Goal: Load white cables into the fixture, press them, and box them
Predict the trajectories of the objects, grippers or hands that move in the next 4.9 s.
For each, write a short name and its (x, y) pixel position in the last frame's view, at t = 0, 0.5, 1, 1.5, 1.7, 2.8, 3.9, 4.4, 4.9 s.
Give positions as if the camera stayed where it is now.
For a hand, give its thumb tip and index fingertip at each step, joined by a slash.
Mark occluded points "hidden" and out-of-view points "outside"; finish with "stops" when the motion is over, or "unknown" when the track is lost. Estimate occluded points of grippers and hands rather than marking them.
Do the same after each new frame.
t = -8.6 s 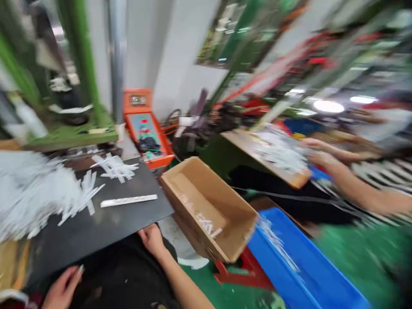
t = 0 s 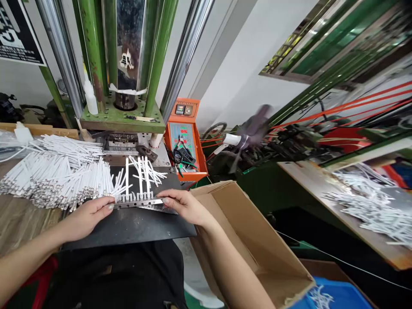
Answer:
slotted metal fixture bar: (138, 203) (137, 217) (139, 220) (122, 222) (135, 222) stops
slotted metal fixture bar: (153, 208) (153, 208) (153, 208) (153, 208) (153, 208) (143, 208) (134, 212) stops
small set of white cables: (140, 182) (183, 180) (165, 166) (131, 221) (182, 203) hidden hidden hidden hidden
flat white cable: hidden hidden hidden hidden hidden hidden (53, 214) (124, 216) (137, 222)
flat white cable: hidden hidden hidden hidden hidden hidden (163, 197) (157, 209) (156, 219)
left hand: (114, 206)/(116, 200) (115, 220)/(122, 216) (112, 223)/(121, 217) (111, 223)/(116, 219) (111, 224)/(116, 221) (93, 214)/(104, 208) (65, 228)/(71, 227) (127, 215)/(131, 212) (109, 207)/(114, 206)
right hand: (163, 199)/(156, 198) (177, 173)/(161, 182) (154, 172)/(152, 176) (125, 218)/(123, 219) (180, 198)/(179, 199) (152, 209)/(150, 205) (155, 200)/(154, 202) (148, 211)/(146, 215) (152, 214)/(144, 218)

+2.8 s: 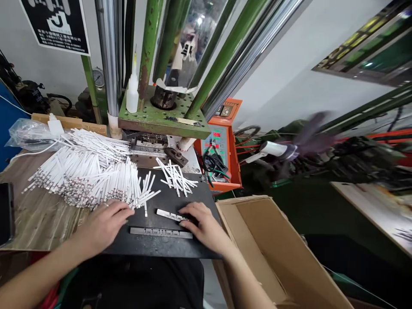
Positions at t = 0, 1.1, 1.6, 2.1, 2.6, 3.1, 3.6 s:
flat white cable: hidden (87, 218) (159, 228) (175, 237) (175, 237) (175, 237) (175, 229)
flat white cable: hidden (200, 209) (195, 223) (192, 233) (207, 240) (200, 233) (194, 222)
flat white cable: hidden hidden hidden hidden (134, 208) (151, 217) (162, 224)
left hand: (123, 218)/(134, 213) (97, 232)/(101, 229) (159, 224)/(163, 222) (140, 213)/(144, 211) (126, 214)/(126, 208) (155, 220)/(154, 222) (156, 222)/(165, 216)
right hand: (184, 219)/(181, 214) (191, 212)/(188, 213) (184, 223)/(181, 228) (187, 227)/(177, 229) (191, 225)/(185, 229) (185, 225)/(177, 223) (203, 222)/(194, 217)

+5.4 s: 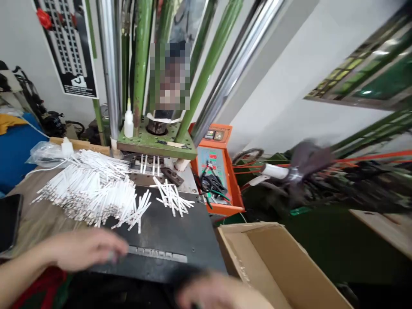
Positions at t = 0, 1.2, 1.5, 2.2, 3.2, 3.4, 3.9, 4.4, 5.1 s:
slotted metal fixture bar: (156, 254) (156, 254) (156, 254) (149, 251) (158, 244) (158, 244) (152, 244) (153, 243) (158, 243)
handful of white cables: hidden hidden hidden (108, 183) (139, 226) (140, 213) (134, 211) (136, 205) (135, 234)
flat white cable: hidden hidden hidden hidden (189, 234) (190, 229) (182, 235) (170, 255) (184, 247)
left hand: (115, 241)/(127, 239) outside (98, 200)/(92, 190) (101, 189)/(97, 188) (127, 226)/(128, 234) (131, 221)/(132, 224) (138, 216)/(133, 221) (141, 215)/(138, 219) (142, 234)/(145, 234)

